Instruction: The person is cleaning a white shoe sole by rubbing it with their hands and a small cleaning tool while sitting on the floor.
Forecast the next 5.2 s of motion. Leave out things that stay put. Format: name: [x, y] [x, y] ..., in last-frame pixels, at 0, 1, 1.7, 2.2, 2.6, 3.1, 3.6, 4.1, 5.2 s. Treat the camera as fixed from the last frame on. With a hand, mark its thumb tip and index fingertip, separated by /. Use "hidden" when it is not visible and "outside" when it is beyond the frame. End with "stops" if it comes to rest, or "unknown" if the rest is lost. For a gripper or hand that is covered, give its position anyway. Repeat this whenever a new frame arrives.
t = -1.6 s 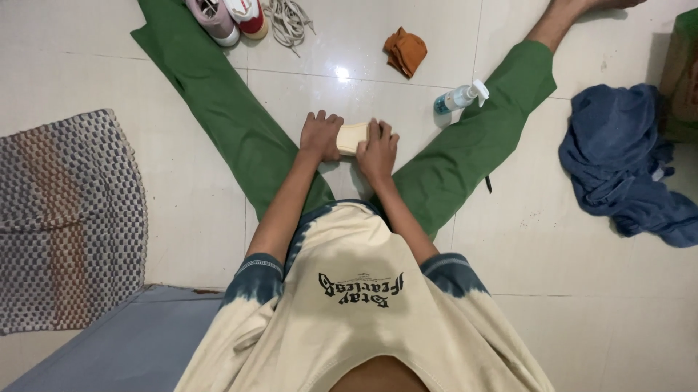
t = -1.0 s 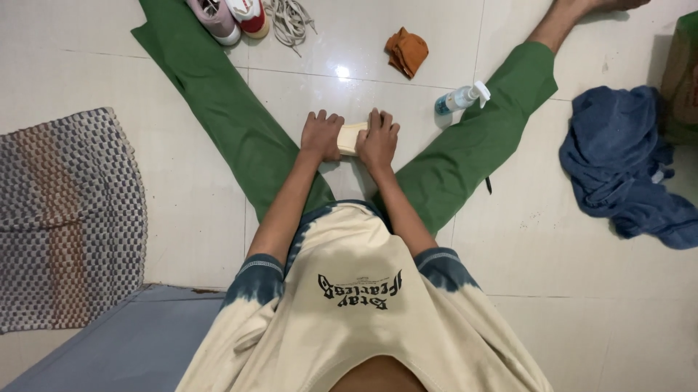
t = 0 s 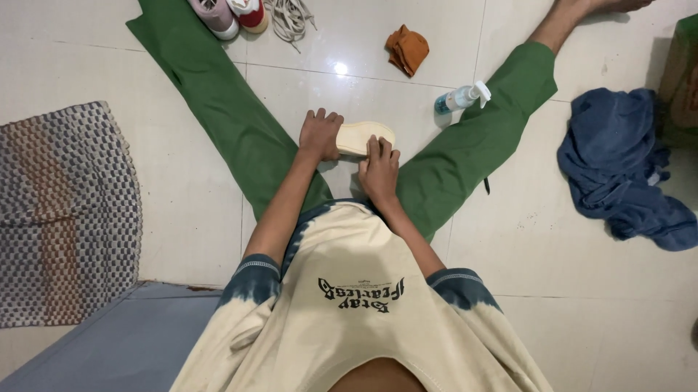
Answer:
small wooden scrub brush: [375, 154] [373, 123] [374, 122] [377, 147] [375, 128] [374, 128] [377, 147] [374, 139] [372, 129]
right hand: [368, 161]/[372, 136] [364, 130]/[373, 107] [364, 130]/[373, 107] [370, 152]/[375, 129] [366, 136]/[374, 112] [364, 135]/[372, 111] [369, 153]/[374, 130] [367, 148]/[373, 122] [363, 137]/[370, 113]

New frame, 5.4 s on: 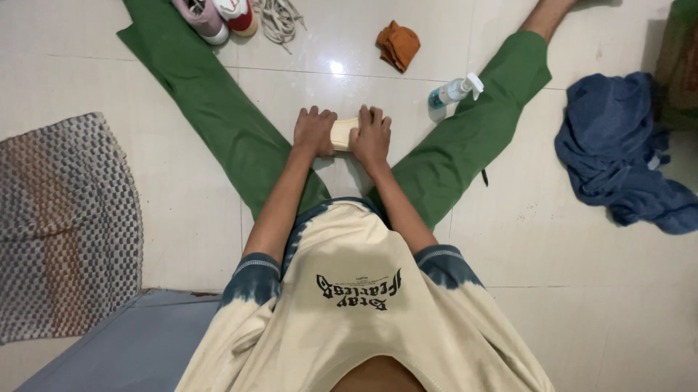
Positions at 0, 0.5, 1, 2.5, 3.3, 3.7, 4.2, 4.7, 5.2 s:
small wooden scrub brush: [365, 123] [365, 128] [368, 151] [371, 140] [367, 129] [370, 145] [369, 126] [371, 133] [370, 148]
right hand: [357, 132]/[363, 107] [356, 136]/[363, 112] [359, 160]/[363, 134] [362, 148]/[366, 122] [358, 137]/[365, 113] [363, 152]/[368, 127] [360, 133]/[368, 110] [362, 141]/[368, 116] [363, 158]/[366, 132]

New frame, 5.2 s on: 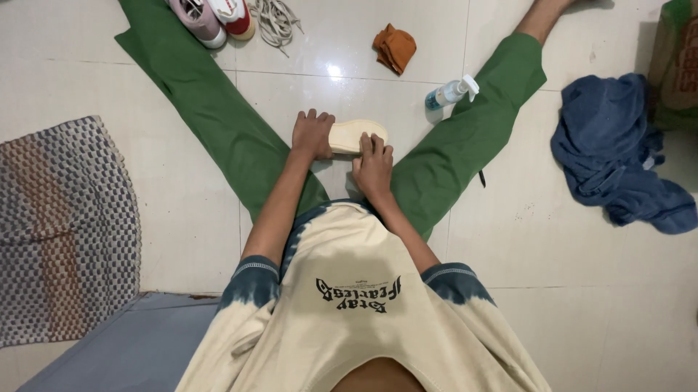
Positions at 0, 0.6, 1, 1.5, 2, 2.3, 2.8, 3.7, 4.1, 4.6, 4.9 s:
small wooden scrub brush: [368, 150] [370, 150] [367, 124] [367, 145] [365, 164] [380, 160] [395, 164] [373, 130] [373, 144] [378, 148] [380, 118]
right hand: [361, 160]/[364, 134] [363, 157]/[366, 133] [359, 132]/[365, 109] [360, 153]/[363, 129] [363, 171]/[365, 147] [380, 157]/[385, 143] [405, 156]/[410, 146] [369, 130]/[371, 116] [367, 143]/[364, 131] [370, 149]/[366, 137] [367, 122]/[363, 112]

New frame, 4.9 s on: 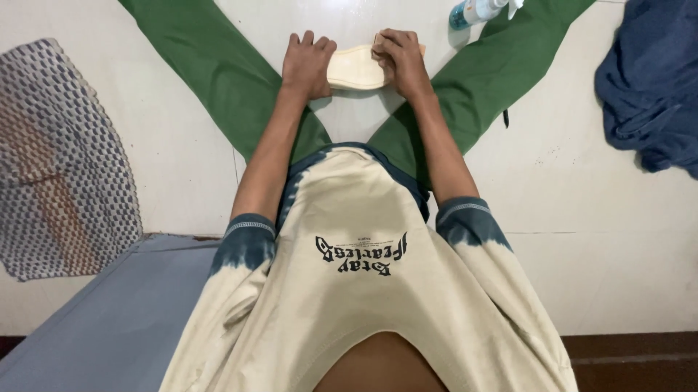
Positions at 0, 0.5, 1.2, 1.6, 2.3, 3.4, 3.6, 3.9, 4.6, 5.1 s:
small wooden scrub brush: [396, 46] [395, 62] [388, 89] [394, 58] [381, 50] [381, 62] [377, 47] [377, 87] [377, 82] [378, 79]
right hand: [379, 52]/[375, 38] [379, 72]/[371, 62] [381, 82]/[386, 71] [388, 51]/[395, 38] [374, 43]/[380, 31] [371, 53]/[375, 42] [371, 38]/[377, 23] [369, 83]/[376, 66] [366, 79]/[374, 60] [365, 76]/[371, 58]

